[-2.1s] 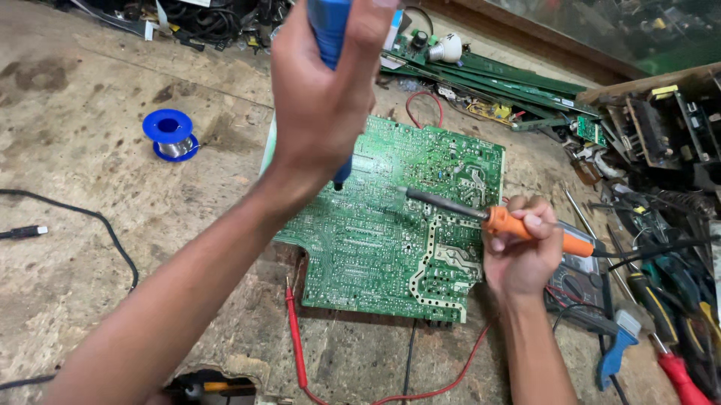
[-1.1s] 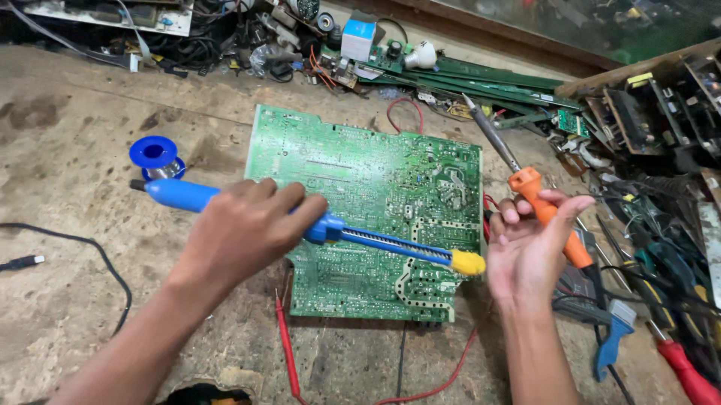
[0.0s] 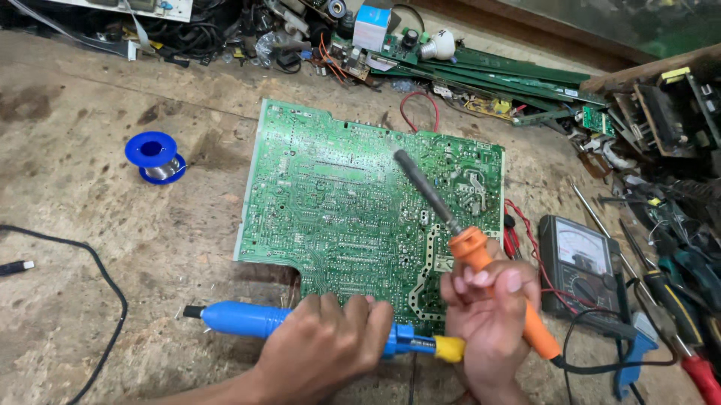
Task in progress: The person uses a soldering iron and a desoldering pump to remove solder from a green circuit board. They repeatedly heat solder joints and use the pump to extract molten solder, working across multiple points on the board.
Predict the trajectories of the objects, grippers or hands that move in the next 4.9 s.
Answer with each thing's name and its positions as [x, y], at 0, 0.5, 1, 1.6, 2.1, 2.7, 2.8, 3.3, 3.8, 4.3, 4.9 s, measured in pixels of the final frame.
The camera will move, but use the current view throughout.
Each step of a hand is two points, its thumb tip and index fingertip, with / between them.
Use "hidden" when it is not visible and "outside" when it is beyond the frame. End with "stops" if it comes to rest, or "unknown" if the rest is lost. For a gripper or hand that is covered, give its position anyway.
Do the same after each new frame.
blue desoldering pump: [332, 333] [346, 307] [293, 75] [327, 61] [328, 66] [331, 69] [331, 71] [335, 72] stops
orange-handled soldering iron: [470, 245] [511, 233] [515, 203] [474, 226] stops
left hand: [363, 296]/[358, 322] [370, 278]/[365, 290] [392, 89]/[327, 88] [366, 21]/[358, 90] [374, 34]/[356, 85] [375, 36]/[358, 88] [378, 37]/[357, 86] [379, 42]/[362, 89] [380, 42]/[366, 82] [379, 43]/[363, 85] [381, 49]/[367, 85]
right hand: [509, 274]/[490, 284] [558, 263]/[525, 266] [537, 213]/[541, 219] [496, 225]/[504, 231] [493, 228]/[502, 232] [493, 226]/[501, 232] [492, 225]/[501, 234] [493, 224]/[504, 236] stops

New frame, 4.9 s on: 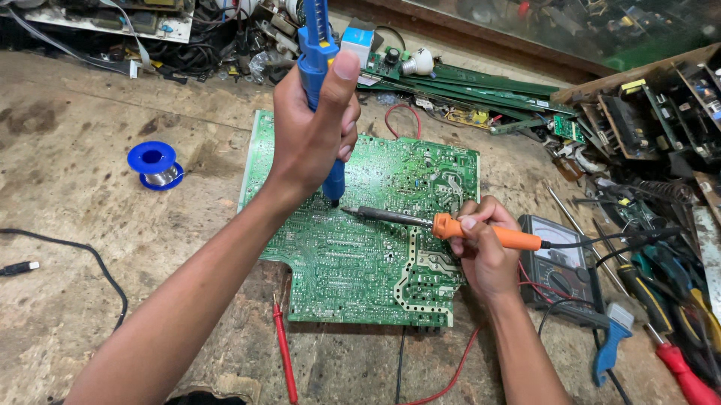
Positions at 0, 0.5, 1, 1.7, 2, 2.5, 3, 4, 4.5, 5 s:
blue desoldering pump: [315, 87] [314, 85] [319, 91] [309, 103] [299, 88] [314, 69] [334, 232] [341, 321] [339, 267] [260, 12]
orange-handled soldering iron: [446, 226] [446, 225] [445, 225] [447, 226] [452, 226] [537, 191] [522, 181] [424, 230] [526, 201] [464, 208]
left hand: [350, 63]/[343, 94] [348, 64]/[340, 97] [353, 73]/[344, 98] [343, 84]/[340, 109] [330, 66]/[329, 98] [347, 72]/[322, 55] [323, 223]/[342, 220] [364, 280]/[359, 315] [355, 249]/[350, 247] outside/[307, 45]
right hand: [466, 219]/[480, 232] [466, 220]/[478, 231] [465, 220]/[478, 231] [466, 219]/[478, 231] [471, 221]/[485, 227] [574, 198]/[552, 201] [588, 201]/[539, 194] [447, 256]/[442, 275] [561, 231]/[538, 229] [484, 211]/[486, 214]

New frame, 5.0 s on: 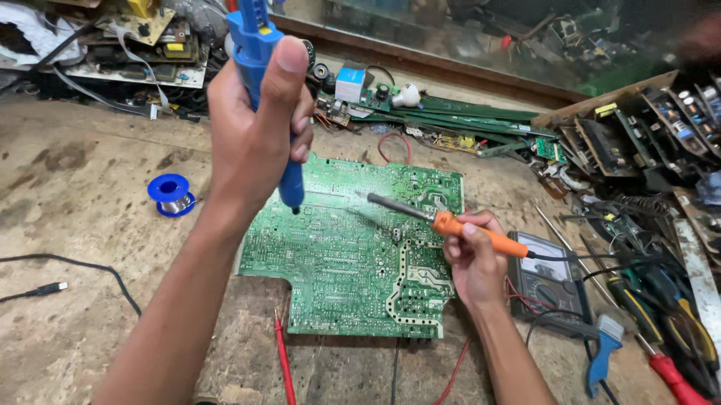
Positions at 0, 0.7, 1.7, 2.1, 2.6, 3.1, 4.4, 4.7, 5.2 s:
blue desoldering pump: [259, 79] [288, 107] [306, 122] [304, 122] [307, 125] [312, 130] [341, 219] [341, 268] [340, 310]
orange-handled soldering iron: [447, 224] [442, 235] [440, 240] [440, 237] [439, 236] [439, 236] [527, 197] [481, 204] [438, 225]
left hand: [296, 58]/[296, 96] [315, 85]/[324, 103] [337, 105]/[332, 128] [335, 103]/[331, 130] [338, 105]/[334, 132] [341, 116]/[336, 138] [358, 211]/[351, 216] [339, 257]/[344, 259] [355, 280]/[356, 305]
right hand: [465, 226]/[467, 229] [462, 235]/[465, 240] [460, 245]/[463, 243] [458, 236]/[467, 239] [457, 235]/[466, 238] [458, 236]/[467, 238] [582, 219]/[545, 203] [531, 220]/[496, 221] [468, 246]/[454, 256]

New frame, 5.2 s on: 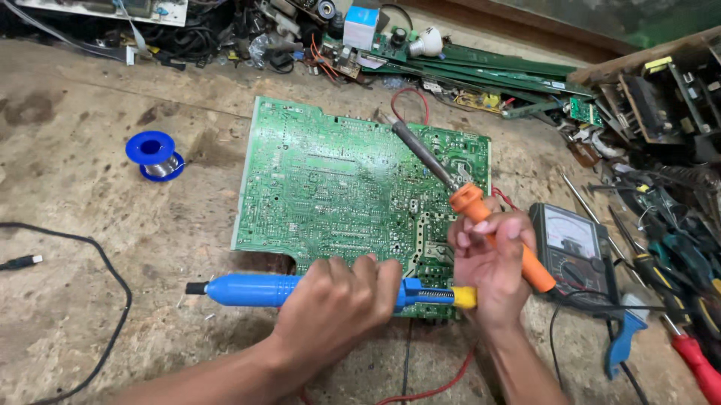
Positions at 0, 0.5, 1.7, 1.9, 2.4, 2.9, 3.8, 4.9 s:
blue desoldering pump: [349, 294] [353, 274] [366, 286] [337, 237] [293, 166] [255, 115] [230, 132] [255, 102]
orange-handled soldering iron: [469, 200] [531, 191] [476, 213] [533, 186] [496, 193] [479, 203] [479, 212] [470, 214]
left hand: [367, 260]/[367, 288] [376, 243]/[372, 260] [383, 263]/[380, 275] [350, 219]/[348, 227] [353, 187]/[299, 165] [303, 101]/[286, 93] [215, 106]/[259, 127] [254, 69]/[293, 114]
right hand: [505, 227]/[485, 237] [572, 224]/[540, 228] [519, 237]/[493, 248] [576, 215]/[544, 210] [527, 195]/[519, 191] [500, 202]/[502, 207] [509, 205]/[505, 211] [492, 208]/[501, 217]

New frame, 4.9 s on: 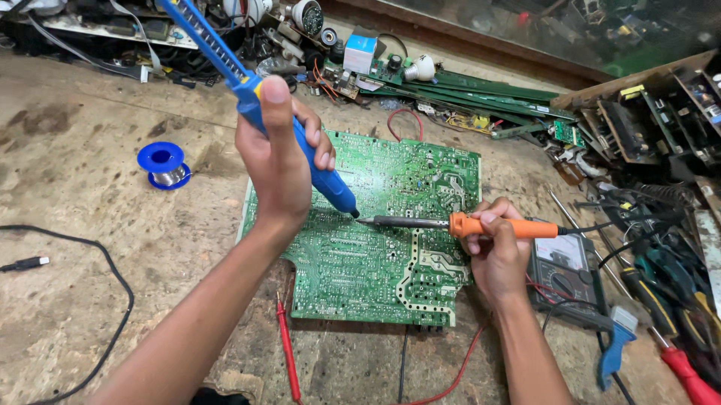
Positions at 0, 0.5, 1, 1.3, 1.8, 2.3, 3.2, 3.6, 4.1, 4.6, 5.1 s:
blue desoldering pump: [268, 116] [234, 147] [238, 152] [259, 141] [296, 85] [307, 95] [309, 110] [295, 73] [310, 264] [317, 292] [362, 340]
orange-handled soldering iron: [463, 225] [461, 231] [462, 233] [462, 233] [462, 230] [462, 228] [462, 228] [497, 209] [532, 185] [492, 200] [485, 218]
left hand: [270, 88]/[300, 128] [235, 126]/[274, 154] [244, 138]/[279, 152] [256, 117]/[291, 143] [315, 52]/[329, 115] [333, 69]/[337, 100] [330, 90]/[337, 135] [351, 62]/[328, 68] [306, 260]/[320, 247] [306, 278]/[325, 279] [385, 293]/[383, 325]
right hand: [483, 220]/[492, 228] [483, 225]/[492, 236] [486, 227]/[492, 235] [487, 226]/[493, 234] [484, 223]/[491, 229] [484, 221]/[493, 230] [483, 220]/[494, 228] [525, 204]/[521, 215] [581, 204]/[550, 198] [542, 222]/[511, 224] [524, 247]/[498, 247]

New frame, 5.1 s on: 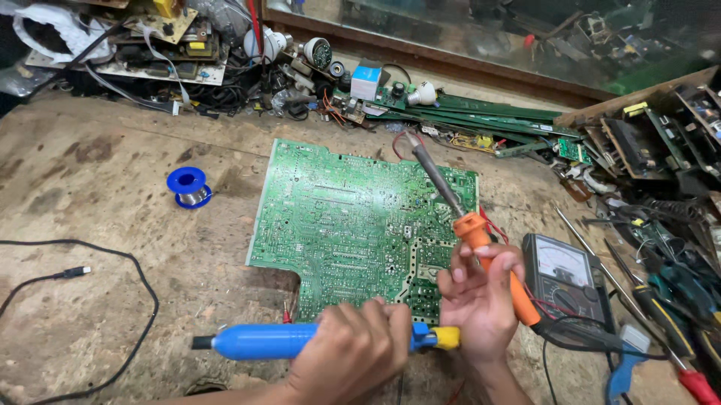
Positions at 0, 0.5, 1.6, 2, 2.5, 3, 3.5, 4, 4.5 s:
blue desoldering pump: [355, 340] [312, 219] [335, 128] [332, 123] [331, 122] [331, 120] [328, 112] [334, 120] [337, 124]
orange-handled soldering iron: [472, 228] [548, 210] [461, 240] stops
left hand: [377, 297]/[376, 327] [336, 217]/[328, 215] [363, 112]/[359, 128] [362, 111]/[359, 126] [361, 108]/[360, 125] [361, 107]/[361, 123] [360, 99]/[354, 119] [365, 109]/[360, 122] [368, 113]/[366, 128]
right hand: [508, 255]/[485, 256] [576, 229]/[567, 222] [481, 235]/[491, 237] [480, 235]/[491, 239] [478, 240]/[489, 244] [482, 232]/[495, 241] stops

